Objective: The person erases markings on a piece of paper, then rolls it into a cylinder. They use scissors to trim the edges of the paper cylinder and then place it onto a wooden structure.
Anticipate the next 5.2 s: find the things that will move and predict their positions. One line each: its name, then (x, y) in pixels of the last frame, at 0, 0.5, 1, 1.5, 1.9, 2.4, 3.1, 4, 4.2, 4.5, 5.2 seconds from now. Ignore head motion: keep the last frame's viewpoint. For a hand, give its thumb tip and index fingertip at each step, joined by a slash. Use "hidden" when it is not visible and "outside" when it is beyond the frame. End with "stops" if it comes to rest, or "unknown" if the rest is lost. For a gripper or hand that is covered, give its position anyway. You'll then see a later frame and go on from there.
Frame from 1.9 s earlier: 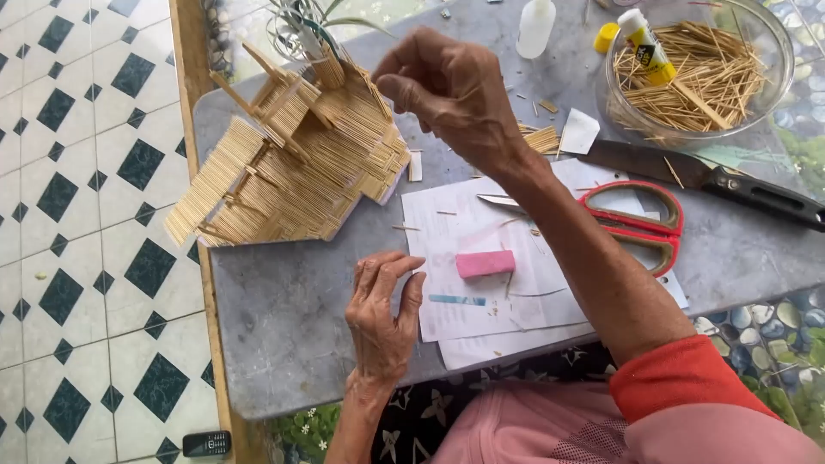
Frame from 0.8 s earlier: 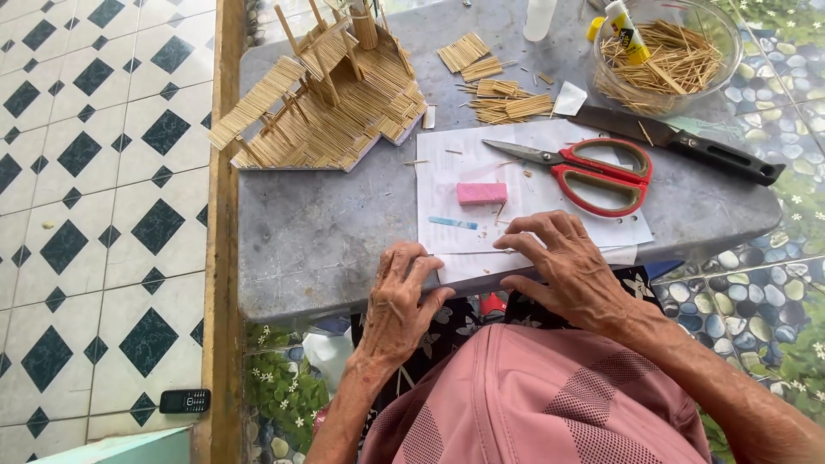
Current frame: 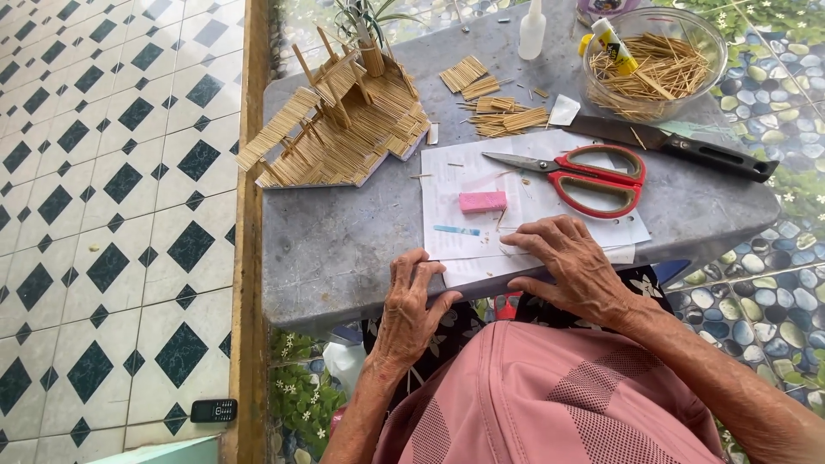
left hand: (459, 291)/(443, 274) (445, 297)/(441, 275) (475, 315)/(464, 278) (469, 305)/(463, 274) (469, 301)/(462, 268) (536, 277)/(524, 269) (570, 249)/(562, 250) (564, 252)/(558, 248) (562, 252)/(558, 251) (524, 224)/(524, 225) (416, 191)/(411, 180)
right hand: (507, 285)/(506, 240) (510, 283)/(509, 241) (512, 283)/(513, 243) (565, 235)/(563, 214) (626, 259)/(628, 242) (635, 240)/(634, 241) (632, 239)/(629, 240) (622, 247)/(619, 240) stops

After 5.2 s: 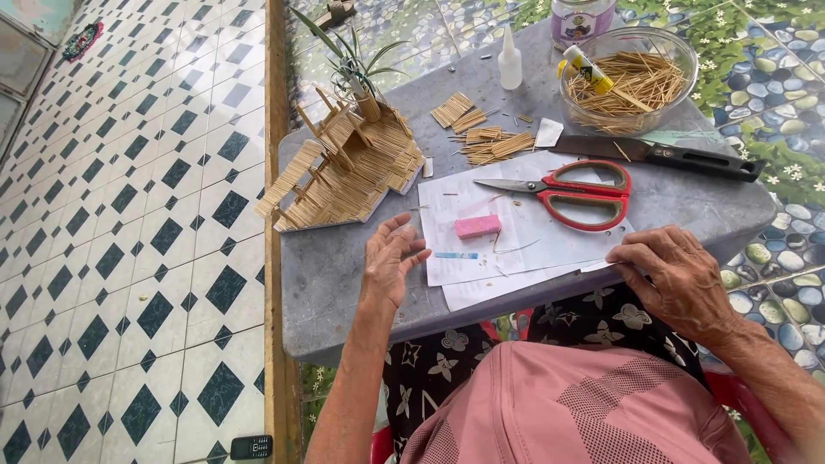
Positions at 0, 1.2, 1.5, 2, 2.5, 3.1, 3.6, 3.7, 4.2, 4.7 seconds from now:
white printed paper sheet: (492, 219) (496, 212) (476, 212) (477, 220) (478, 223) (482, 224) stops
pink eraser: (477, 226) (477, 226) (487, 224) (506, 221) (516, 216) stops
small blue strip: (456, 255) (480, 241) hidden hidden hidden hidden hidden hidden hidden hidden
left hand: (413, 227)/(409, 217) (439, 215)/(441, 222) (441, 216)/(439, 223) (435, 215)/(437, 228) (457, 219)/(452, 222) (467, 214)/(461, 217) (432, 229)/(432, 249) stops
right hand: (617, 262)/(613, 255) (579, 243)/(579, 242) (476, 248)/(474, 230) (499, 227)/(498, 217) (519, 239)/(517, 233) (507, 235)/(507, 229) (520, 254)/(518, 247) (521, 250)/(521, 245) stops

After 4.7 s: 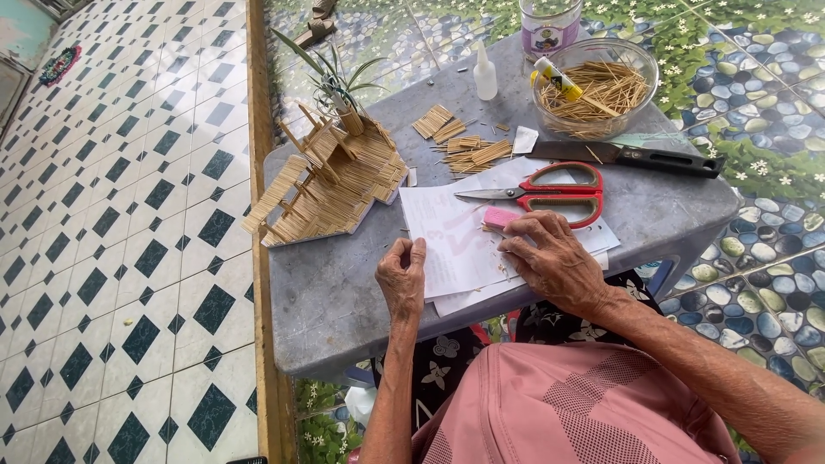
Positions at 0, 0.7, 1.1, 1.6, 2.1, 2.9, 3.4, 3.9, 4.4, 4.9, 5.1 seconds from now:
right hand: (504, 252)/(507, 249) (505, 251)/(507, 250) (506, 251)/(503, 248) (477, 275)/(472, 246) (487, 263)/(482, 232) stops

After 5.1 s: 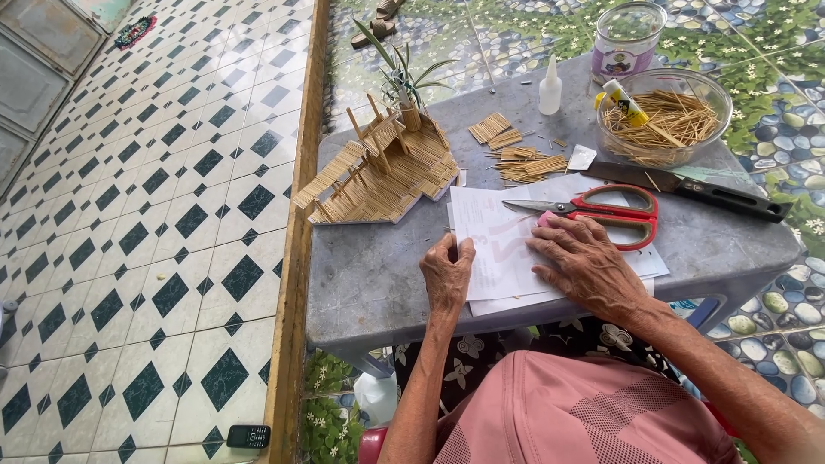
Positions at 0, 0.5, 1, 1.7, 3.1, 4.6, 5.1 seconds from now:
white printed paper sheet: (507, 240) (508, 240) (523, 239) (510, 241) (522, 229) (522, 229) (512, 225)
white-backed calendar paper piece: hidden hidden hidden hidden hidden (638, 255) (676, 231)
left hand: (470, 242)/(463, 259) (469, 236)/(463, 257) (483, 237)/(493, 239) (447, 235)/(457, 234) (565, 280)/(537, 254) (585, 265)/(594, 253) (561, 252)/(572, 247)
right hand: (531, 267)/(528, 242) (531, 267)/(528, 241) (531, 268)/(530, 241) (495, 313)/(502, 302) (639, 261)/(638, 260) (645, 270)/(639, 272) (694, 254)/(677, 249)

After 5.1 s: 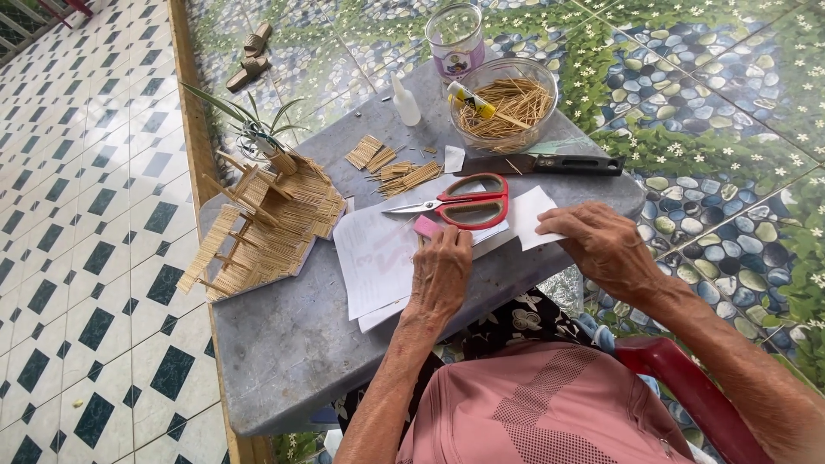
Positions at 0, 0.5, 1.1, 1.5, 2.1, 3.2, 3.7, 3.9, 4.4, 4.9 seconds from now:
white printed paper sheet: (393, 251) (391, 249) (388, 250) (376, 242) stops
white-backed calendar paper piece: (531, 217) (550, 234) (572, 229) (545, 238) (333, 302) (337, 355) (345, 356) (342, 353) (348, 353) (351, 355)
left hand: (456, 256)/(463, 249) (450, 248)/(459, 248) (449, 245)/(457, 248) (463, 253)/(506, 266) (279, 345)/(276, 324) (307, 358)/(311, 352) (363, 388)/(341, 338) (328, 388)/(285, 320) (346, 383)/(281, 305) (345, 378)/(288, 306)
right hand: (552, 232)/(536, 233) (589, 265)/(569, 216) (683, 156)/(689, 152) (686, 160)/(700, 162) (423, 263)/(388, 231) (371, 396)/(323, 303) (366, 347)/(339, 296) (365, 336)/(341, 282) (362, 335)/(347, 284) (365, 330)/(348, 289)

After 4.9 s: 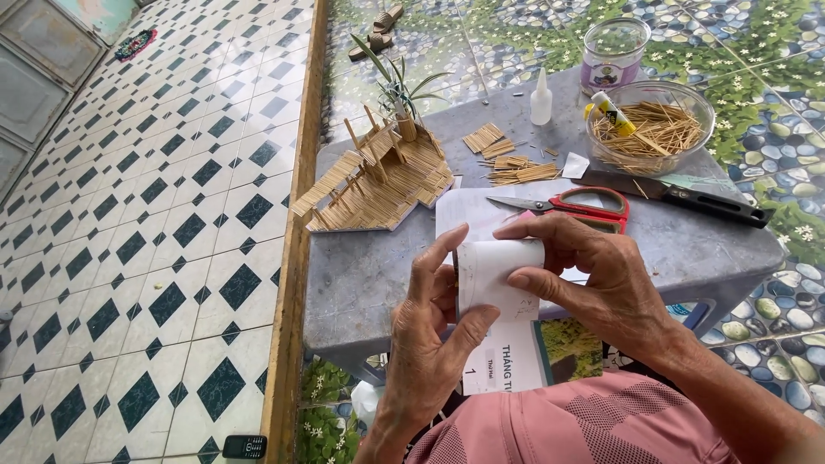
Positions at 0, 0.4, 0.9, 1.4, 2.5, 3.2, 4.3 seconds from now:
white-backed calendar paper piece: (498, 291) (507, 296) stops
left hand: (493, 307)/(459, 232) (499, 309)/(480, 236) (504, 311)/(479, 236) (505, 310)/(484, 242) (501, 314)/(484, 251) stops
right hand: (512, 276)/(503, 238) (515, 277)/(503, 248) stops

